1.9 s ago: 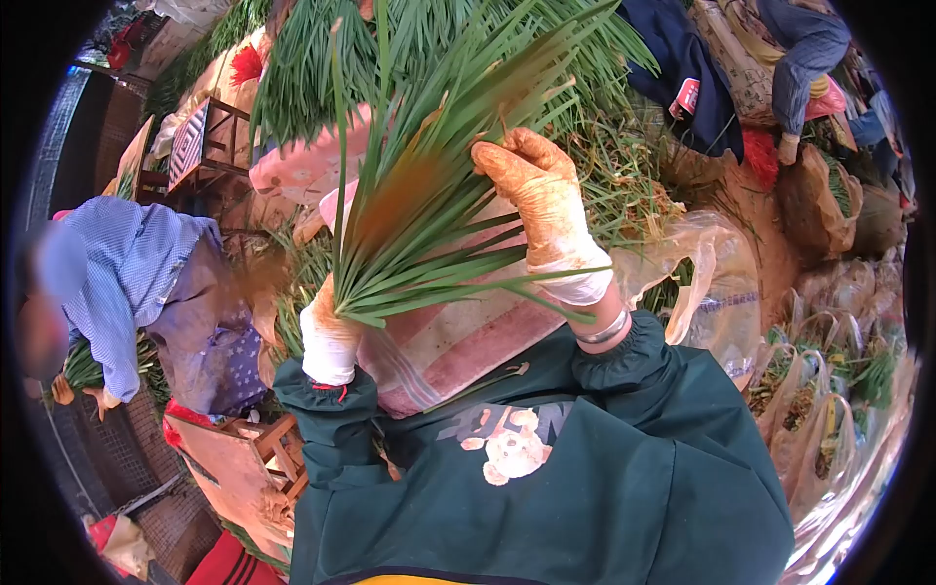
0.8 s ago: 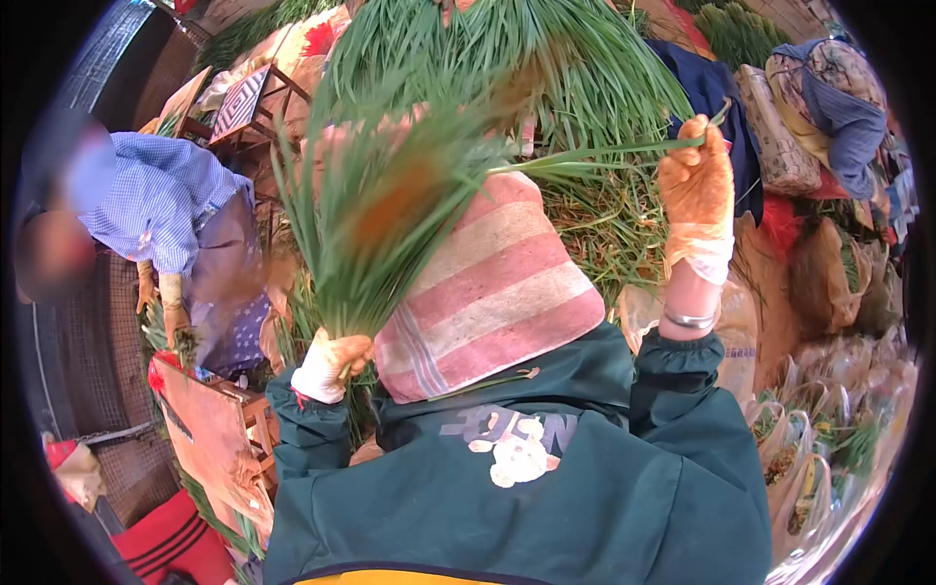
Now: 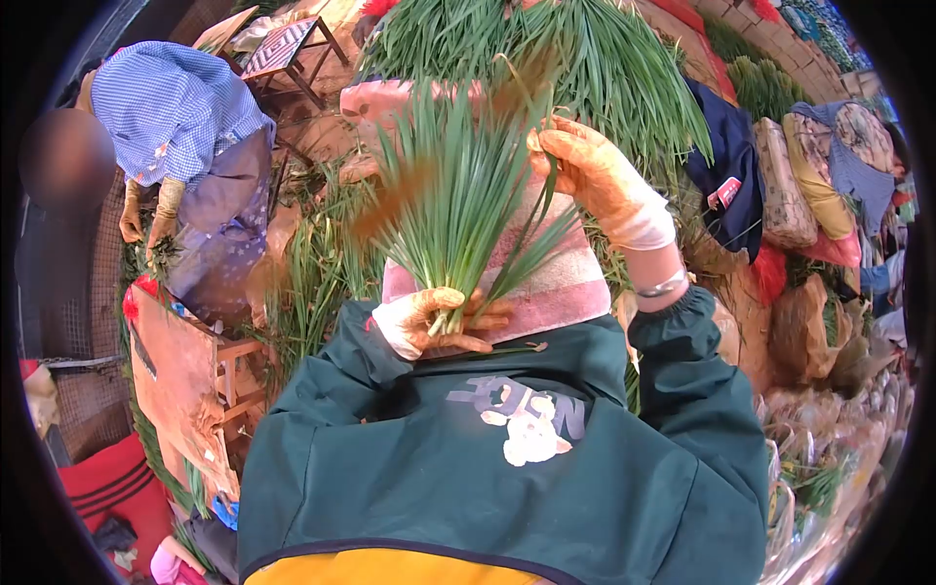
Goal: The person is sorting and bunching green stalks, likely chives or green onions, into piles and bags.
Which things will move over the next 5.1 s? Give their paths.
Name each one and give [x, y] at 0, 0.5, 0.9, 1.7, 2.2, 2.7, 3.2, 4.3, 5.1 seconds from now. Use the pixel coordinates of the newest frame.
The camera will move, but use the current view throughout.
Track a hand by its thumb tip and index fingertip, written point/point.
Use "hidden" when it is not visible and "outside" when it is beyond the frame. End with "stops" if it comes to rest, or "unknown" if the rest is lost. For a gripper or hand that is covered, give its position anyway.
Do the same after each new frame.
bunch of green chives: [453, 212] [470, 195] [474, 191] [525, 107] [526, 138] [495, 136] [487, 139] [472, 142] [501, 142]
left hand: [460, 297]/[491, 299] [469, 300]/[477, 311] [471, 293]/[484, 305] [478, 235]/[475, 197] [466, 262]/[468, 227] [463, 259]/[456, 239] [458, 257]/[453, 243] [446, 244]/[452, 232] [466, 257]/[463, 235]
right hand: [549, 134]/[533, 132] [574, 153]/[567, 157] [600, 157]/[596, 155] [688, 229]/[693, 227] [711, 134]/[709, 113] [596, 79]/[597, 58] [571, 105]/[577, 98] [539, 88]/[538, 95] [679, 96]/[663, 88]

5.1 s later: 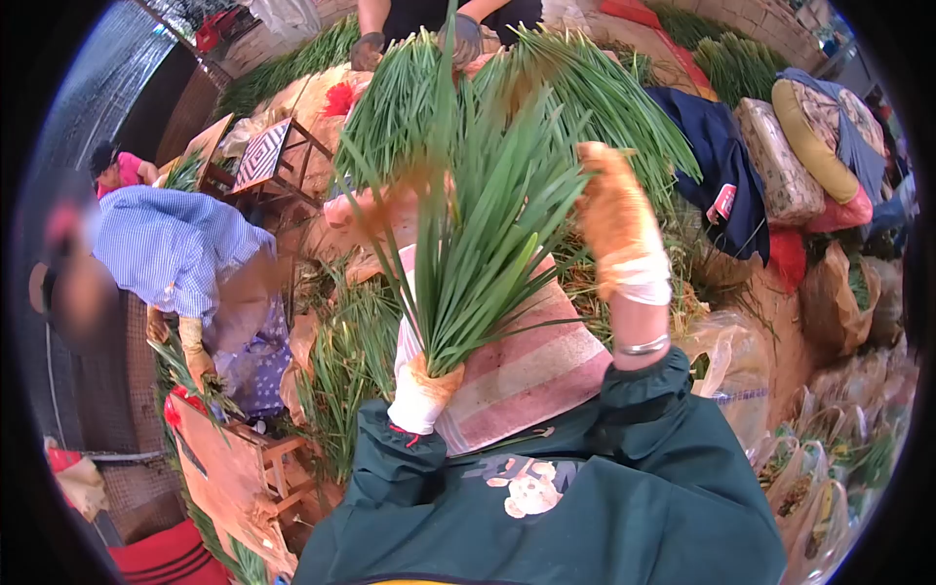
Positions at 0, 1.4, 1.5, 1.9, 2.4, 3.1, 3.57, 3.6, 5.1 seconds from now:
bunch of green chives: [471, 246] [476, 254] [476, 257] [498, 256] [499, 270] [500, 274] [496, 287] [495, 287] [507, 266]
right hand: [630, 163]/[617, 150] [489, 252]/[496, 235] [490, 246]/[497, 229] [682, 256]/[689, 233] [507, 266]/[544, 181] [515, 269]/[574, 176] [497, 279]/[501, 233] [498, 278]/[499, 236] [546, 199]/[579, 148]

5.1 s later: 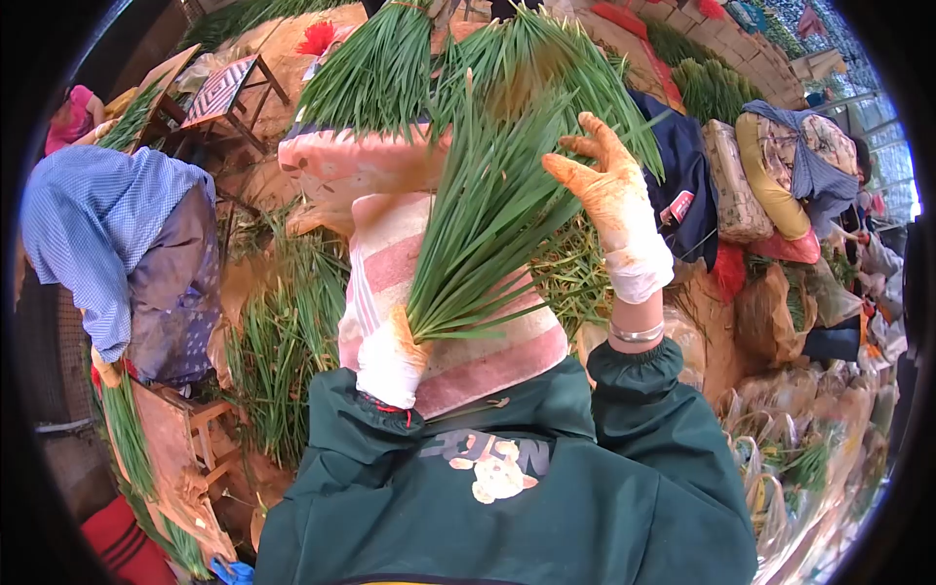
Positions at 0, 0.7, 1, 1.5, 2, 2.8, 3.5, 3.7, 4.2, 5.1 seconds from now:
bunch of green chives: [480, 227] [476, 227] [472, 226] [484, 220] [498, 209] [480, 236] [488, 249] [489, 251] [472, 264] [474, 267]
left hand: [430, 331]/[410, 308] [428, 335]/[407, 308] [430, 334]/[407, 311] [433, 332]/[409, 311] [426, 330]/[416, 306] [447, 335]/[419, 318] [466, 343]/[438, 311] [486, 359]/[487, 345] [486, 383]/[502, 368] [485, 381]/[489, 374]
right hand: [549, 161]/[585, 120] [503, 181]/[501, 184] [510, 164]/[506, 165] [616, 198]/[649, 161] [462, 163]/[444, 163] [571, 195]/[547, 195] [554, 271]/[534, 277] [541, 282]/[522, 292] [538, 288]/[512, 294] [640, 216]/[645, 203]

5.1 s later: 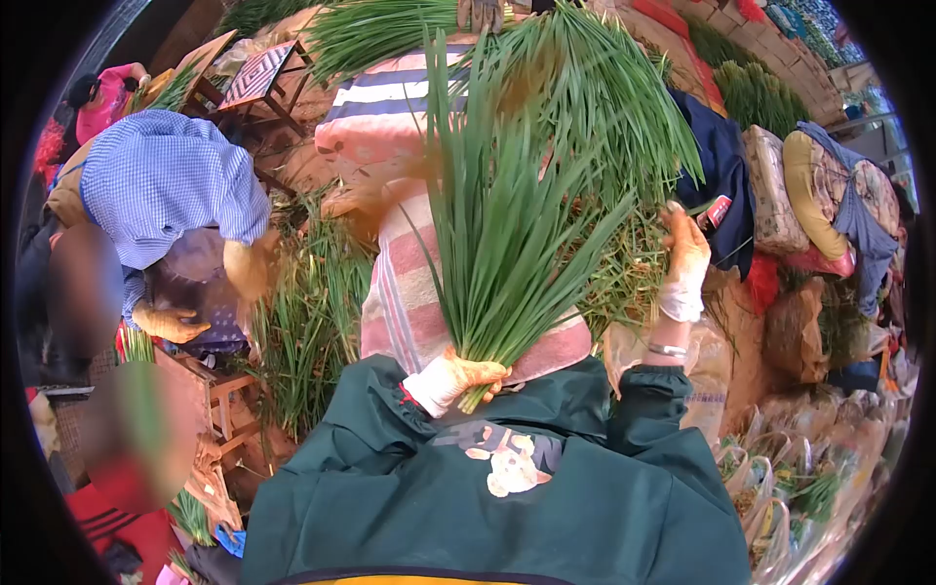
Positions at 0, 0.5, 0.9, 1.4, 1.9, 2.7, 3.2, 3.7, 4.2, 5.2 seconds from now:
bunch of green chives: [500, 256] [499, 254] [486, 258] [497, 253] [533, 217] [533, 232] [543, 234] [536, 239] [530, 240] [537, 232]
right hand: [673, 216]/[680, 203] [527, 225]/[549, 186] [515, 230]/[521, 230] [566, 231]/[578, 191] [506, 270]/[482, 215] [531, 270]/[530, 256] [687, 243]/[685, 243] [498, 301]/[524, 283] [510, 291]/[516, 293] [537, 282]/[540, 279]

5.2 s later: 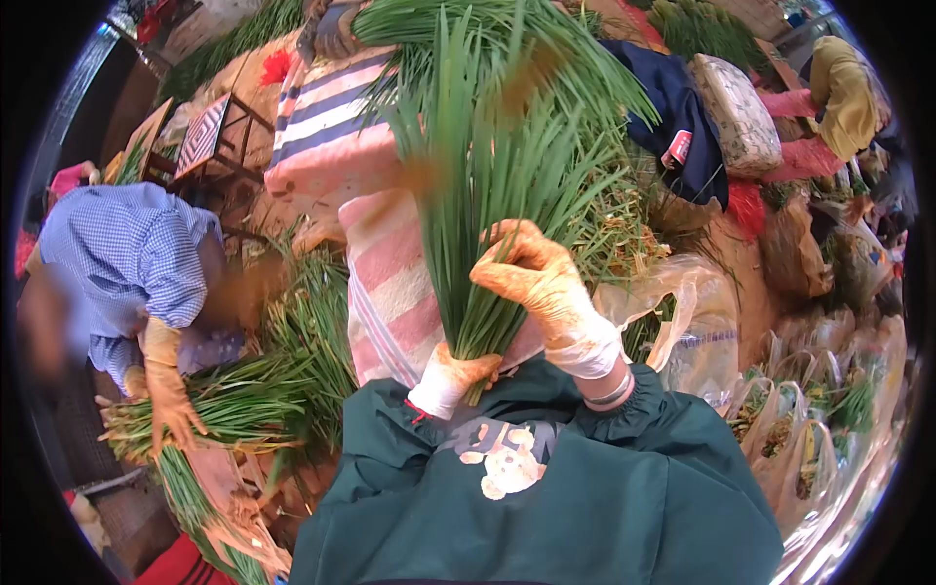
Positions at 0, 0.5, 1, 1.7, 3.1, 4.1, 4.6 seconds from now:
bunch of green chives: [486, 219] [479, 248] [469, 250] [457, 256] [479, 253] [461, 263] [472, 256]
left hand: [498, 361]/[494, 356] [488, 366]/[491, 360] [493, 368]/[493, 358] [488, 363]/[492, 348] [480, 364]/[487, 358] [458, 377]/[485, 363] [476, 375]/[487, 364]
right hand: [481, 271]/[485, 267] [632, 238]/[654, 200] [479, 321]/[476, 286] [463, 324]/[468, 302] [699, 182]/[687, 167] [494, 341]/[481, 298] [518, 337]/[507, 301]

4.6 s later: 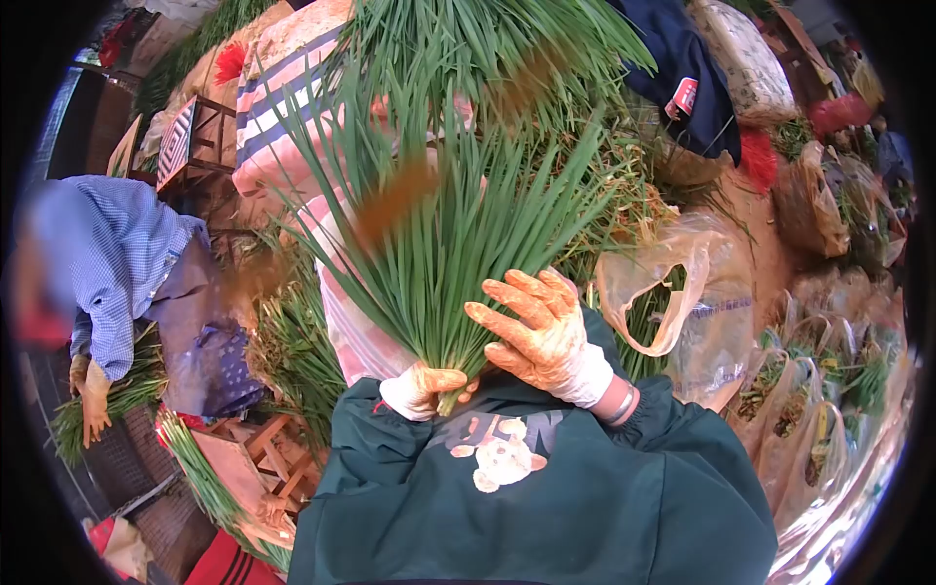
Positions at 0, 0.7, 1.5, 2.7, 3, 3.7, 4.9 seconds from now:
bunch of green chives: [446, 249] [440, 219] [462, 133] [394, 160] [393, 176] [399, 189] [411, 171]
left hand: [461, 378]/[475, 361] [482, 387]/[485, 353] [430, 334]/[417, 308] [437, 314]/[437, 304] [432, 314]/[438, 302] [432, 314]/[438, 302] [446, 321]/[440, 298]
right hand: [501, 343]/[483, 309] [505, 381]/[502, 301] [396, 364]/[388, 324] [357, 203]/[304, 8] [189, 189]/[223, 137] [255, 118]/[272, 114] [234, 141]/[225, 113]

